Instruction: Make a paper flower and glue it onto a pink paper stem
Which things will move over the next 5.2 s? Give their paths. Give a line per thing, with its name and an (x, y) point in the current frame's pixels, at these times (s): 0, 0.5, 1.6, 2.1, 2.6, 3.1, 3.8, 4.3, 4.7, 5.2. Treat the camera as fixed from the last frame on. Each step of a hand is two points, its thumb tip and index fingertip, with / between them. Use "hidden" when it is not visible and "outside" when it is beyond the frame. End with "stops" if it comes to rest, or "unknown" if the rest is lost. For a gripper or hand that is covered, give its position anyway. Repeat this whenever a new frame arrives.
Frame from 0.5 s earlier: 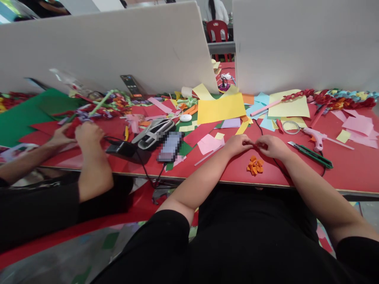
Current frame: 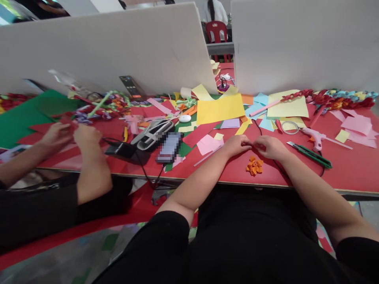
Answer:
left hand: (251, 147)/(252, 147) (251, 147)/(250, 147) (250, 146)/(250, 147) (254, 151)/(251, 148) (252, 150)/(255, 143) (252, 150)/(255, 144) (250, 151)/(255, 144) (250, 151)/(246, 148) (250, 151)/(245, 149) (250, 151)/(249, 149)

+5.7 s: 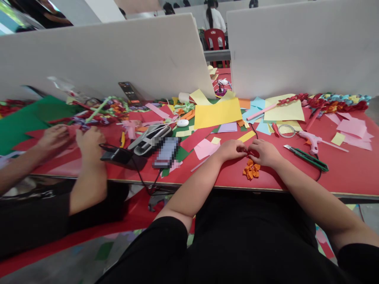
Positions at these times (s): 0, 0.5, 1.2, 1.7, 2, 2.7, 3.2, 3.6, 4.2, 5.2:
orange ribbon flower: (252, 170) (252, 170) (252, 170) (252, 170) (252, 170) (252, 170) (252, 170) (252, 170) (253, 175) (258, 132)
left hand: (247, 155)/(247, 154) (247, 155)/(247, 154) (248, 157)/(248, 154) (248, 157)/(248, 153) (246, 153)/(247, 152) (245, 153)/(247, 153) (243, 154)/(247, 154) (241, 148)/(244, 147) (252, 182)/(257, 170) (251, 131)/(256, 132)
right hand: (249, 156)/(250, 153) (249, 156)/(252, 156) (251, 158)/(252, 157) (254, 155)/(250, 155) (252, 154)/(251, 155) (253, 156)/(252, 158) (254, 156)/(253, 158) (256, 148)/(253, 148) (258, 146)/(255, 146) (261, 139)/(262, 142)

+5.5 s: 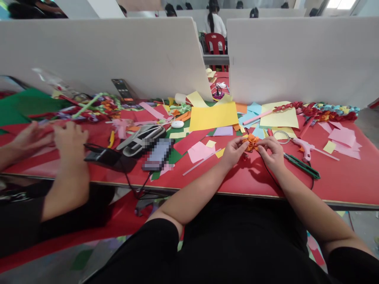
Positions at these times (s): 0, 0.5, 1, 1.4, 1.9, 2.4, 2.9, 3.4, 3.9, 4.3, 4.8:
orange ribbon flower: (250, 143) (249, 141) (247, 139) (249, 141) (241, 134) (244, 136) (252, 142) (252, 141) (248, 139) stops
left hand: (250, 141)/(250, 141) (252, 144)/(249, 142) (244, 138)/(243, 139) (246, 139)/(245, 140) (240, 133)/(238, 135) (242, 136)/(240, 135) (249, 143)/(249, 140) (248, 141)/(241, 141) (250, 144)/(249, 140) (251, 147)/(251, 139) (248, 141)/(247, 143)
right hand: (257, 146)/(256, 146) (255, 146)/(256, 149) (275, 134)/(277, 136) (248, 153)/(248, 152) (275, 155)/(274, 158) (261, 150)/(259, 149) (256, 149)/(255, 145) (254, 148)/(259, 145) (253, 152)/(251, 147) (253, 154)/(248, 148) (250, 156)/(248, 151)

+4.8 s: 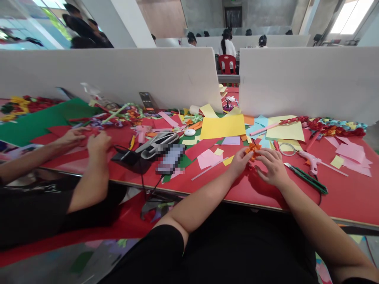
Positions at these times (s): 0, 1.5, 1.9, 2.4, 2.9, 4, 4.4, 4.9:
pink hot glue gun: (310, 159) (310, 159) (310, 159) (310, 159) (313, 161) (356, 161) (302, 160) (277, 165)
right hand: (256, 165)/(254, 160) (259, 159)/(256, 160) (259, 160)/(256, 160) (260, 160)/(258, 154) (304, 157)/(314, 166) (352, 172)/(352, 169) (295, 164)/(294, 165) (270, 173)/(270, 172)

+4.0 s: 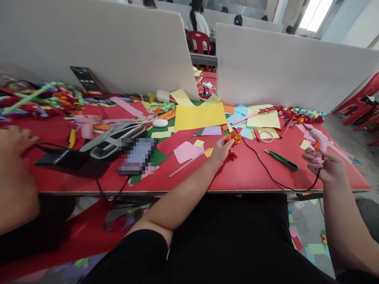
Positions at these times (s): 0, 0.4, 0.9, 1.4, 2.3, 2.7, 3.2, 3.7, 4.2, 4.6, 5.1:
orange ribbon flower: (234, 138) (234, 142) (239, 143) (240, 143) (241, 142) (241, 142) (242, 142) (243, 142) (242, 143) (237, 141) (237, 140)
pink hot glue gun: (319, 143) (280, 145) (259, 151) (260, 152) (261, 152) (261, 152) (262, 153) (262, 152) (270, 148) (286, 136) (283, 138)
left hand: (235, 139)/(234, 140) (238, 140)/(237, 140) (237, 140)/(240, 140) (239, 141)/(242, 141) (240, 143)/(242, 145) (240, 143)/(242, 144) (240, 142)/(243, 143) (240, 143)/(242, 141) (240, 143)/(241, 142) (237, 138)/(236, 139) (236, 137)/(235, 139)
right hand: (317, 152)/(317, 149) (275, 149)/(273, 150) (253, 159)/(253, 159) unknown

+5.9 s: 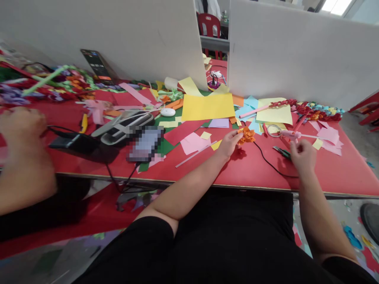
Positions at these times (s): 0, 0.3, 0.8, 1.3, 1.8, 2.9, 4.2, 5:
orange ribbon flower: (247, 135) (244, 132) (243, 131) (244, 131) (245, 132) (248, 135) (252, 140) (248, 143)
small red ribbon bow: (241, 152) (241, 152) (241, 152) (241, 151) (245, 146) (242, 138) hidden hidden
left hand: (245, 132)/(244, 134) (241, 130)/(241, 133) (241, 129)/(240, 132) (241, 130)/(241, 131) (243, 130)/(242, 132) (249, 134)/(247, 135) (250, 140)/(251, 137) (247, 140)/(250, 141)
right hand: (291, 142)/(294, 149) (241, 151)/(243, 148) (242, 155)/(240, 153) (240, 156)/(237, 154) (251, 149)/(246, 149) (253, 140)/(252, 139) (255, 145)/(256, 144) (261, 145)/(260, 144)

